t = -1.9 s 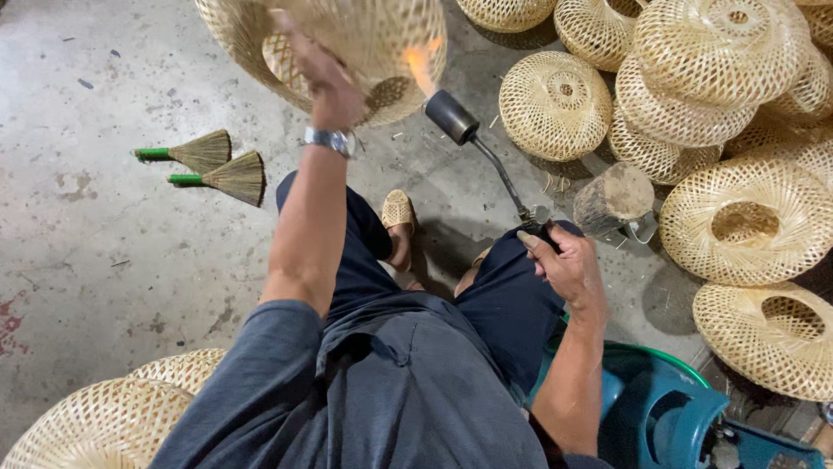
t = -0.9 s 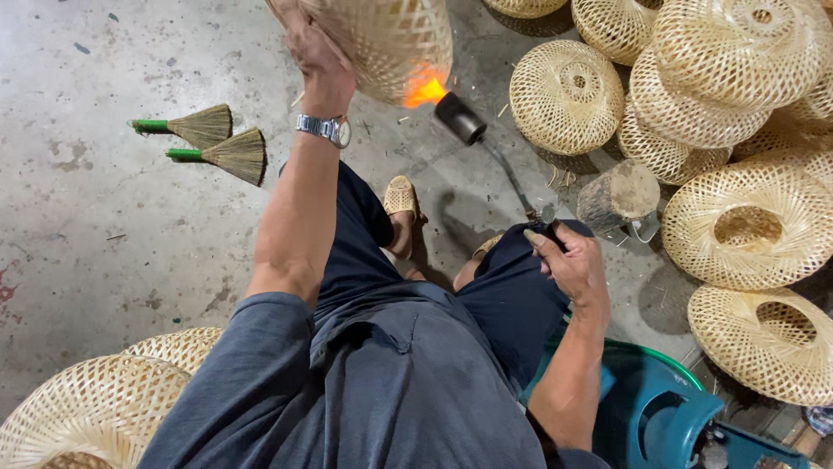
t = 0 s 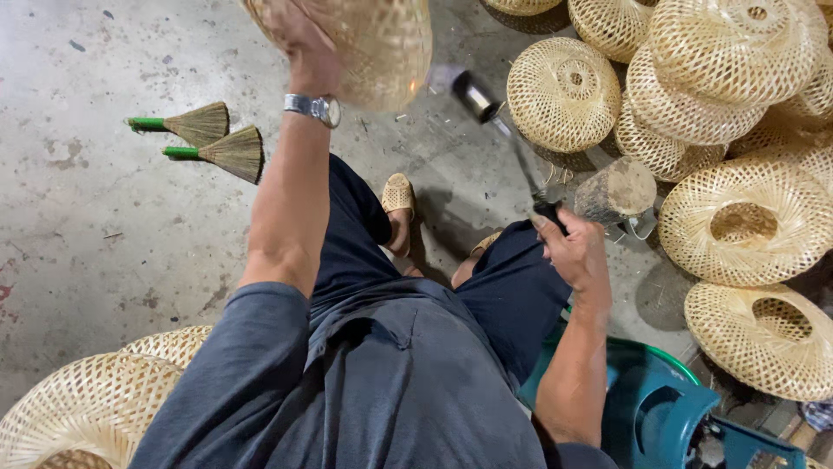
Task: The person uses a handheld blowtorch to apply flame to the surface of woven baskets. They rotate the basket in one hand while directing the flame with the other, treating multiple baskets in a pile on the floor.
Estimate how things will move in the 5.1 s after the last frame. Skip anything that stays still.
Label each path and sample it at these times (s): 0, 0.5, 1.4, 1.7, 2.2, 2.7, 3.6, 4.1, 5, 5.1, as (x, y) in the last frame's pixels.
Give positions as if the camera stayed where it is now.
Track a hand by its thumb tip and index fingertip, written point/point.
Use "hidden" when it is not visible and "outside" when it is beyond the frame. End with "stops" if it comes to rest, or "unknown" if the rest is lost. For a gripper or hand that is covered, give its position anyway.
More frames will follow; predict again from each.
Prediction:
round woven bamboo basket: (349, 31) (332, 29) outside (294, 15) outside (352, 2) outside outside (396, 66) (392, 69)
handheld gas blowtorch with green hose: (519, 156) (508, 151) (563, 120) (538, 124) (545, 117) (541, 121) (617, 65) (675, 65) (697, 64) (694, 74)
left hand: outside (296, 16)/outside (272, 16)/outside outside outside outside/(350, 18) (386, 59)/(360, 40) (364, 66)/(346, 43) (294, 57)/(323, 49) (298, 60)/(326, 52)
right hand: (537, 218)/(536, 227) (533, 218)/(529, 218) (577, 205)/(571, 213) (556, 200)/(553, 207) (563, 195)/(558, 199) (567, 198)/(562, 190) (638, 155)/(628, 148) (690, 158)/(680, 157) (738, 148)/(723, 158) (733, 152)/(718, 156)

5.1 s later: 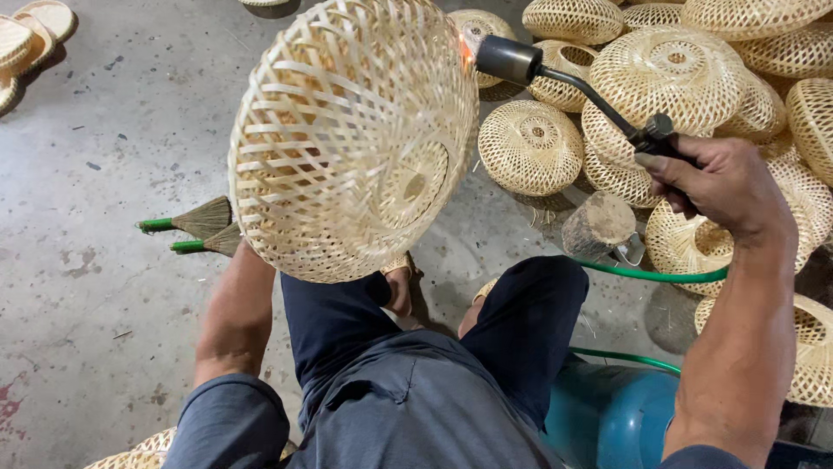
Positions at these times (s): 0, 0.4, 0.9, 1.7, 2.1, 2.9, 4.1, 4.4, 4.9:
round woven bamboo basket: (354, 137) (328, 137) (297, 117) (320, 112) (320, 117) (339, 134) (355, 117) (368, 121) (356, 117)
handheld gas blowtorch with green hose: (601, 104) (597, 126) (552, 178) (540, 143) (544, 136) (541, 130) (534, 109) (542, 98) (521, 132)
left hand: (268, 143)/(294, 132) (276, 147)/(300, 135) (282, 146)/(304, 132) (286, 146)/(309, 135) (282, 146)/(306, 135) (282, 155)/(307, 146) (280, 158)/(316, 140) (294, 146)/(326, 140) (291, 133)/(317, 120)
right hand: (650, 163)/(642, 168) (643, 181)/(642, 196) (605, 227)/(603, 240) (584, 196)/(579, 203) (587, 191)/(580, 202) (578, 181)/(578, 189) (580, 162)/(579, 179) (582, 152)/(578, 162) (574, 190)/(566, 191)

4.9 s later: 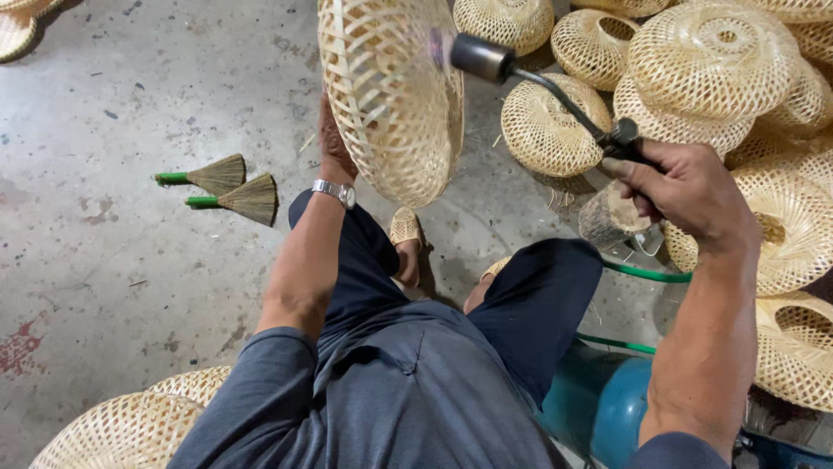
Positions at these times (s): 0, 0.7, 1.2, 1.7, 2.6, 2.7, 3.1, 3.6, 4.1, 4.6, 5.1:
round woven bamboo basket: (391, 81) (371, 76) (345, 69) (329, 69) (348, 80) (368, 84) (414, 88) (415, 89) (422, 85) (390, 68) (421, 83)
handheld gas blowtorch with green hose: (568, 104) (542, 154) (568, 144) (598, 135) (620, 146) (632, 131) (658, 80) (634, 139) (636, 109) (563, 182) (598, 90)
left hand: (325, 93)/(351, 82) (301, 91)/(332, 71) (300, 117)/(316, 95) (303, 98)/(330, 80) (307, 83)/(339, 72) (313, 84)/(345, 75) (334, 98)/(366, 93) (337, 99)/(368, 95) (338, 113)/(373, 108) (311, 81)/(344, 69) (348, 80)/(379, 70)
right hand: (618, 168)/(607, 170) (601, 211)/(593, 207) (617, 209)/(605, 200) (635, 200)/(628, 210) (658, 200)/(649, 214) (672, 190)/(663, 206) (709, 151)/(692, 156) (665, 193)/(660, 210) (676, 167)/(664, 176) (614, 237)/(611, 255) (648, 161)/(637, 172)

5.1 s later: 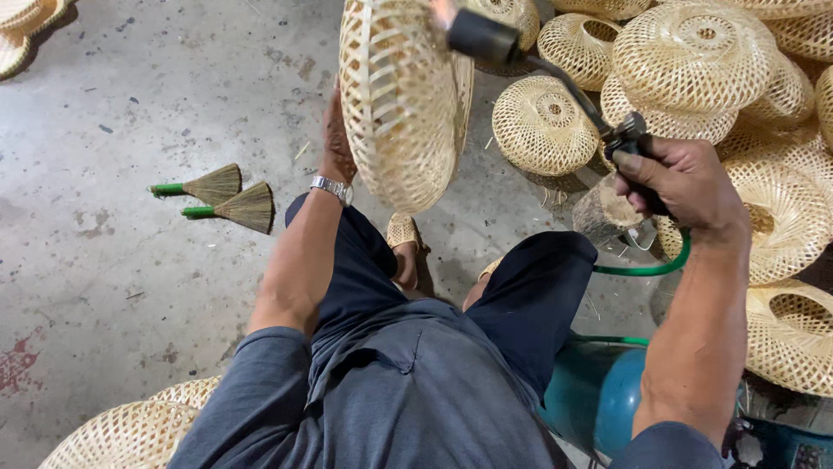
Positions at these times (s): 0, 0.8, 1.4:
round woven bamboo basket: (406, 89) (378, 94) (419, 91)
handheld gas blowtorch with green hose: (575, 91) (607, 142) (595, 91)
left hand: (334, 88)/(364, 77) (313, 97)/(342, 90) (361, 67)/(384, 64)
right hand: (626, 158)/(616, 168) (649, 188)/(640, 192) (657, 150)/(648, 155)

